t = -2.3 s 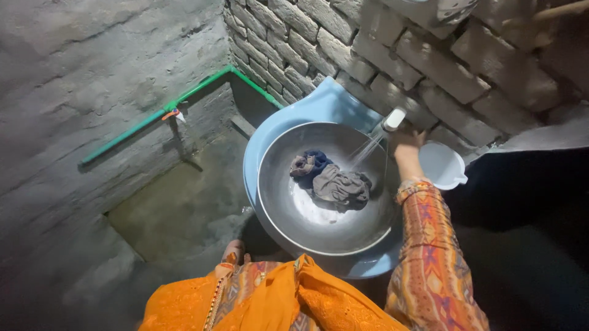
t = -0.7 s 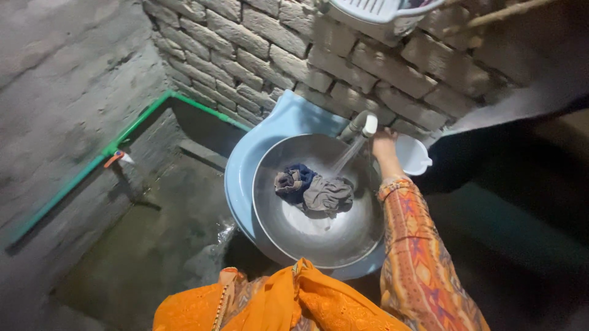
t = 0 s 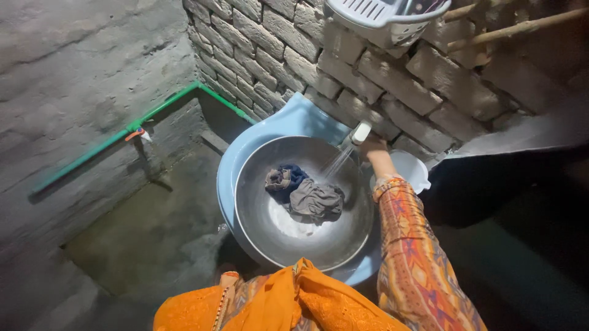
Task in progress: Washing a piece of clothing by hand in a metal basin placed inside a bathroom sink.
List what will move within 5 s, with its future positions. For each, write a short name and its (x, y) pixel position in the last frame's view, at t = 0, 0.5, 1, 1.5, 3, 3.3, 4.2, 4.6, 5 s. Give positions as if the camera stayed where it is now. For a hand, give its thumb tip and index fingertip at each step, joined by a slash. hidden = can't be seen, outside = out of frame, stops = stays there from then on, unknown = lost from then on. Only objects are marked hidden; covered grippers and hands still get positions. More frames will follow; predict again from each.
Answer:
grey and navy clothing: (306, 194) (306, 194) (303, 189) (302, 190) (309, 195) (308, 193) (370, 141) (309, 200) (315, 200)
right hand: (362, 154)/(360, 141) (339, 162)/(340, 152) (321, 197)/(326, 180) (324, 199)/(325, 190) (347, 210)/(346, 201) (348, 216)/(347, 204) (351, 220)/(350, 210) stops

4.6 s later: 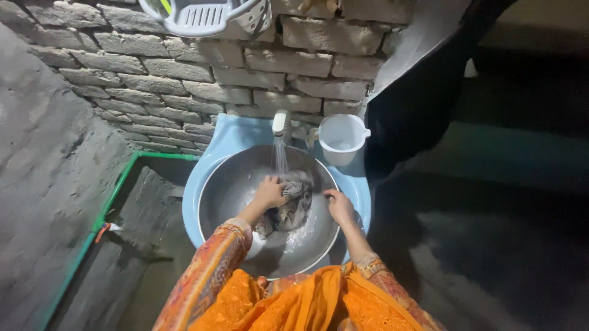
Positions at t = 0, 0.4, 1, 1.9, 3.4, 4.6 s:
grey and navy clothing: (285, 204) (291, 201) (279, 192) (288, 194) (262, 145) (286, 190)
left hand: (288, 199)/(289, 183) (289, 191)/(288, 178) (278, 146)/(279, 142) (288, 190)/(289, 182) (294, 269)/(272, 263) (280, 260)/(276, 261)
right hand: (330, 197)/(326, 192) (330, 196)/(325, 192) (332, 193)/(328, 189) (338, 191)/(335, 185) (272, 73)/(259, 66) (281, 162)/(292, 166)

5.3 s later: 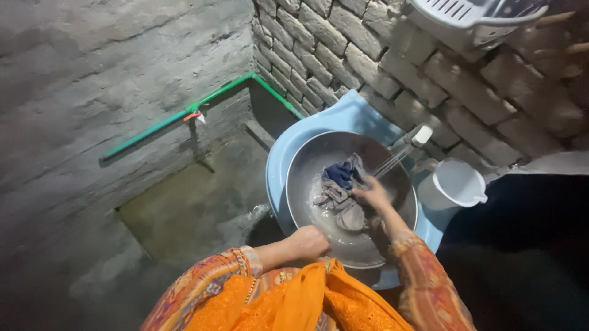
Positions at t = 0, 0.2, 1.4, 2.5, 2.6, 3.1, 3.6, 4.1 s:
grey and navy clothing: (343, 191) (349, 195) (369, 184) (359, 191) (384, 172) (386, 174) (356, 194) (368, 177)
left hand: (325, 264)/(321, 253) (330, 266)/(319, 253) (336, 266)/(317, 250) (335, 263)/(315, 247) (333, 265)/(314, 248) (327, 242)/(323, 224) (199, 253)/(198, 245) outside
right hand: (355, 189)/(366, 178) (370, 186)/(365, 189) (394, 168)/(393, 160) (379, 168)/(377, 163) (423, 144)/(418, 137) (428, 141)/(425, 125) (374, 177)/(379, 166) (401, 138)/(404, 131)

